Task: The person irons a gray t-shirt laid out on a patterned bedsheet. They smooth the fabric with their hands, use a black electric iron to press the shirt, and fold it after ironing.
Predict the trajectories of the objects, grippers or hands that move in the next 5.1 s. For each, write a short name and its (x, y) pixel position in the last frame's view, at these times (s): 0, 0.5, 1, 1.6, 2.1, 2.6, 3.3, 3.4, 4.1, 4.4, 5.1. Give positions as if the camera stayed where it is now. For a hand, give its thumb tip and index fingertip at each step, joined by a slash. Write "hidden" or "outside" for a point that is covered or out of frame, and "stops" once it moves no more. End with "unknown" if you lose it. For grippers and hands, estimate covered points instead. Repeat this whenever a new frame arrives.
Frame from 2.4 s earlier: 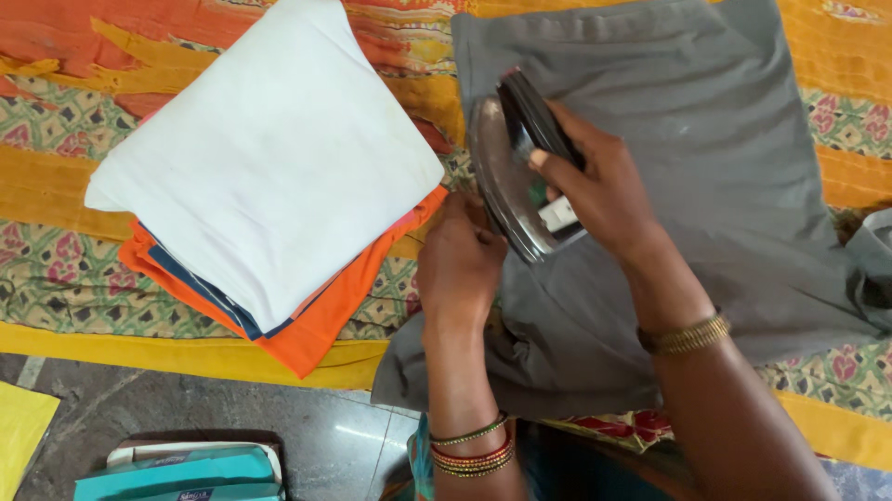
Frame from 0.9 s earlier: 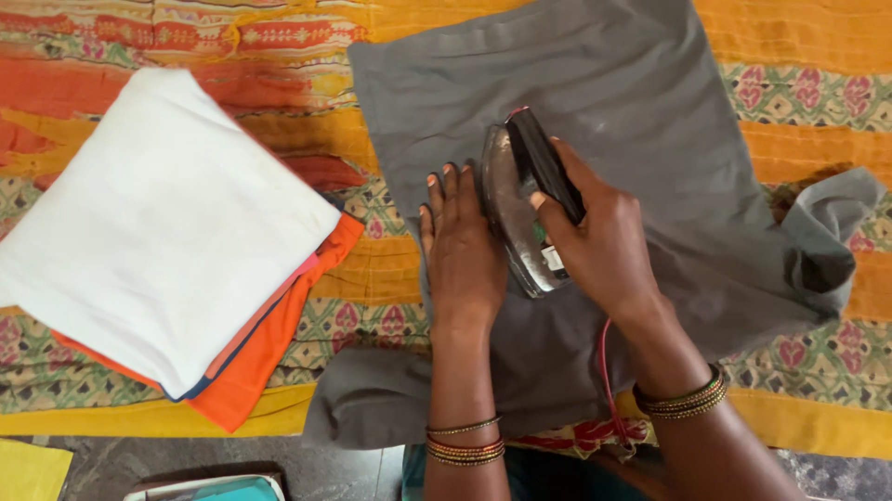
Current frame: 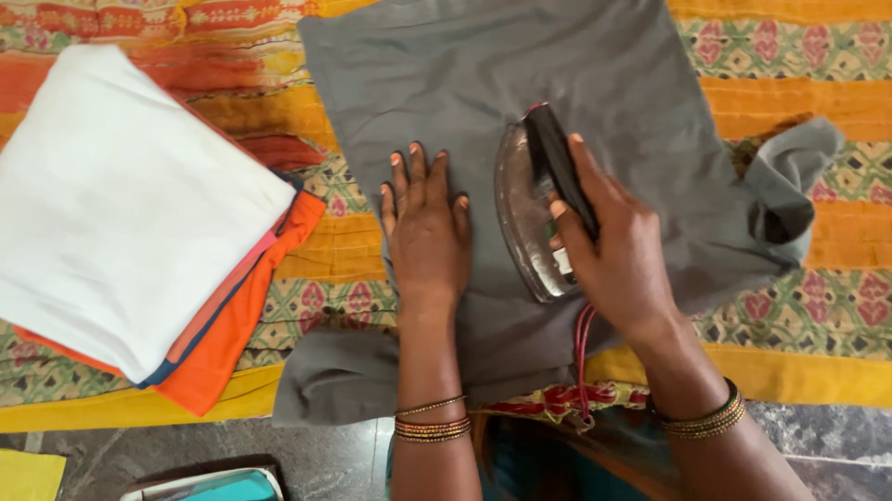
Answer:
black and steel electric iron: (548, 203) (537, 129) (558, 162) (571, 139) (577, 112) (632, 158) (654, 103) (656, 105) (671, 157) (612, 166) (500, 204)
left hand: (459, 197)/(438, 154) (471, 228)/(438, 160) (467, 210)/(433, 161) (517, 208)/(480, 156) (521, 212)/(480, 157) (521, 216)/(481, 157) (525, 240)/(484, 160) (525, 240)/(483, 161) (518, 233)/(474, 161) (499, 208)/(463, 157) (422, 175)/(389, 144)
right hand: (560, 206)/(574, 133) (548, 119)/(574, 51) (570, 157)/(588, 87) (585, 126)/(614, 62) (594, 97)/(616, 25) (653, 149)/(692, 85) (680, 89)/(721, 22) (681, 98)/(724, 31) (692, 145)/(731, 79) (625, 156)/(655, 89) (510, 212)/(515, 133)

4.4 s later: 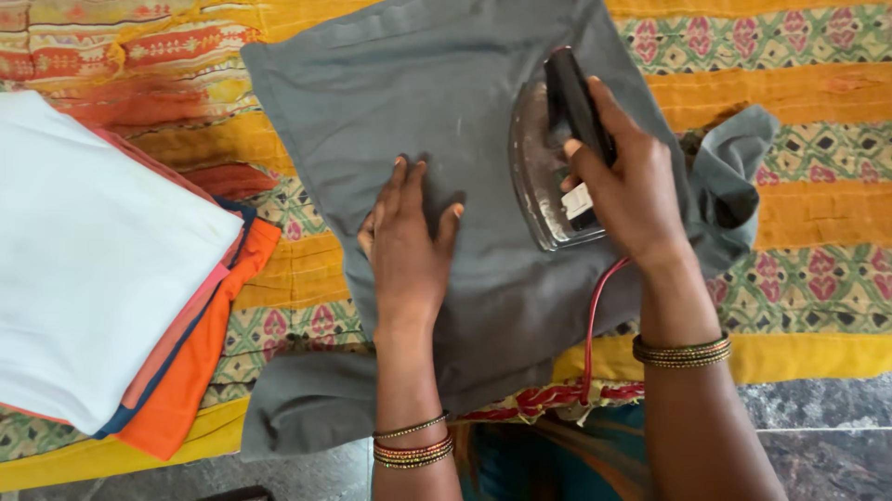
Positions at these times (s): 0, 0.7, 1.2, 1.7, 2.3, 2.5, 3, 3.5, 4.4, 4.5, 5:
black and steel electric iron: (560, 156) (453, 208) (411, 235) (363, 208) (437, 232) (476, 211) (495, 177) (500, 169) (583, 186) (592, 187) (719, 184)
left hand: (458, 210)/(417, 164) (375, 186)/(340, 160) (285, 206)/(286, 172) (276, 208)/(280, 173) (323, 193)/(306, 163) (364, 181)/(341, 153) (420, 173)/(392, 151) (432, 183)/(406, 153) (463, 201)/(425, 156) stops
right hand: (571, 145)/(591, 77) (464, 214)/(459, 135) (425, 238)/(407, 165) (375, 214)/(359, 139) (441, 235)/(428, 154) (487, 217)/(488, 139) (500, 182)/(514, 106) (503, 178)/(516, 95) (586, 179)/(595, 106) (599, 181)/(607, 108) (715, 175)/(724, 94)

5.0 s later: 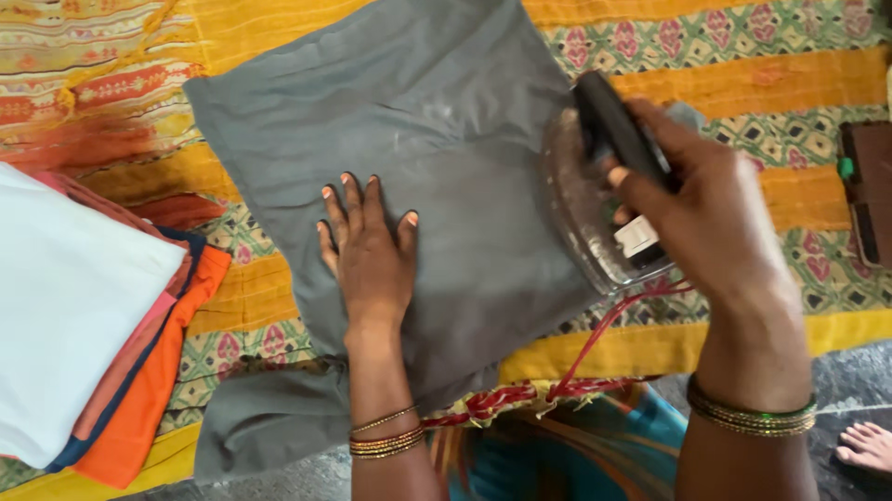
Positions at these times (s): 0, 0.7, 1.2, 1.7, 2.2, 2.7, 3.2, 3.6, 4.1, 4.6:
black and steel electric iron: (613, 188) (796, 171) (763, 179) (744, 197) (744, 197) (744, 197) (755, 181) (608, 209) (517, 206) (507, 217)
gray t-shirt: (425, 202) (425, 202) (425, 202) (423, 218) (437, 227) (444, 252) stops
left hand: (410, 217)/(367, 180) (403, 213)/(363, 177) (397, 214)/(361, 177) (296, 226)/(246, 204) (292, 266)/(245, 237) (309, 312)/(258, 271) (356, 270)/(341, 237) (357, 246)/(348, 223) (402, 148)/(387, 139) (372, 138)/(353, 111)
right hand: (618, 179)/(617, 105) (810, 161)/(863, 93) (770, 121)/(819, 65) (554, 145)/(582, 95) (582, 139)/(603, 114) (763, 149)/(808, 118) (777, 164)/(813, 126) (628, 198)/(647, 135) (510, 203)/(525, 145) (500, 214)/(504, 158)

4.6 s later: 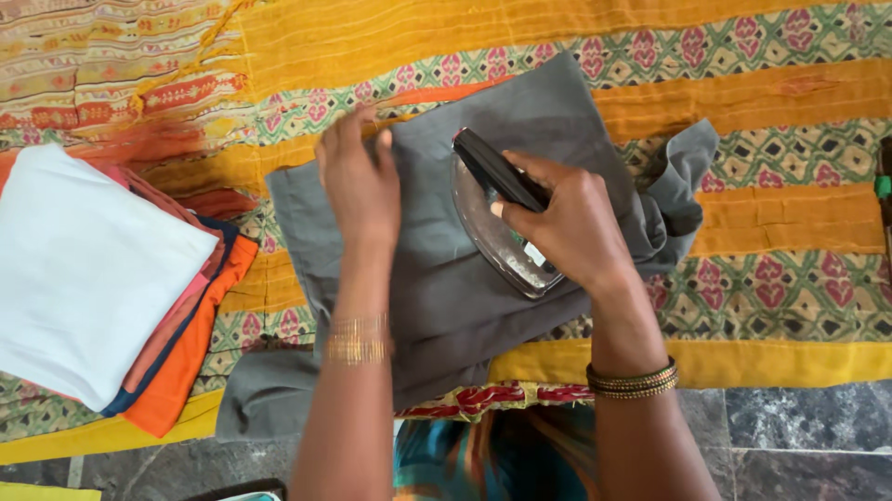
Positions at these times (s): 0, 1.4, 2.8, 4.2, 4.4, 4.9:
black and steel electric iron: (506, 213) (509, 146) (463, 204) (359, 209) (357, 221) (330, 247)
left hand: (386, 135)/(368, 109) (391, 237)/(340, 206) (389, 246)/(323, 214) (326, 268)/(293, 233) (322, 273)/(288, 235) (318, 278)/(273, 235)
right hand: (501, 210)/(508, 155) (520, 126)/(526, 87) (473, 188)/(472, 138) (359, 197)/(350, 144) (359, 209)/(348, 158) (332, 238)/(322, 183)

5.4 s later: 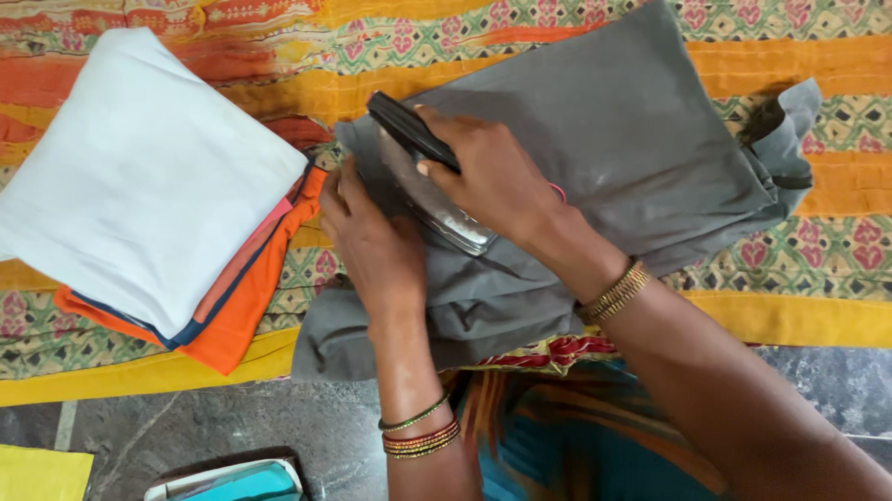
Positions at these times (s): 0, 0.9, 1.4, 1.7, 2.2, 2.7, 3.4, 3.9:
black and steel electric iron: (429, 177) (600, 116) (640, 118) (690, 104) (707, 82) (721, 113) outside outside
left hand: (388, 214)/(346, 156) (525, 179)/(475, 137) (523, 177)/(472, 134) (524, 175)/(470, 134) (524, 176)/(466, 134) (522, 173)/(465, 133) (510, 179)/(455, 138) (509, 180)/(453, 137)
right hand: (423, 169)/(417, 107) (592, 110)/(623, 50) (629, 115)/(658, 49) (682, 96)/(715, 42) (707, 66)/(732, 30) (714, 108)/(745, 60) outside outside

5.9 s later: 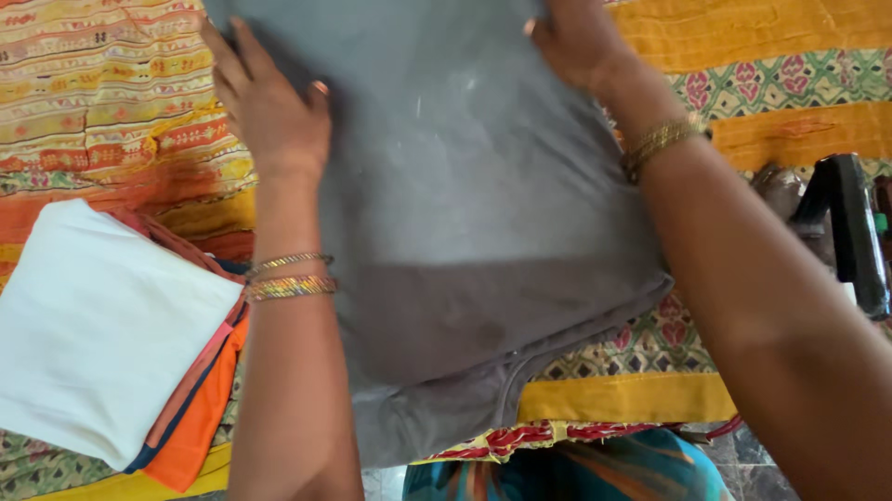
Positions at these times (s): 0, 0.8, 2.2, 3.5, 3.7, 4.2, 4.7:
gray t-shirt: (467, 195) (463, 235) (496, 274) (486, 292) (491, 282) (491, 282) (500, 288)
left hand: (322, 92)/(241, 30) (500, 292)/(464, 248) (560, 337)/(512, 280) (592, 352)/(583, 314) (540, 323)/(522, 279) (471, 322)/(435, 279) (330, 385)/(318, 340)
right hand: (519, 40)/outside (513, 271)/(515, 226) (709, 255)/(724, 239) (731, 272)/(749, 220) (579, 296)/(575, 248) (638, 283)/(637, 242) (703, 293)/(699, 240)

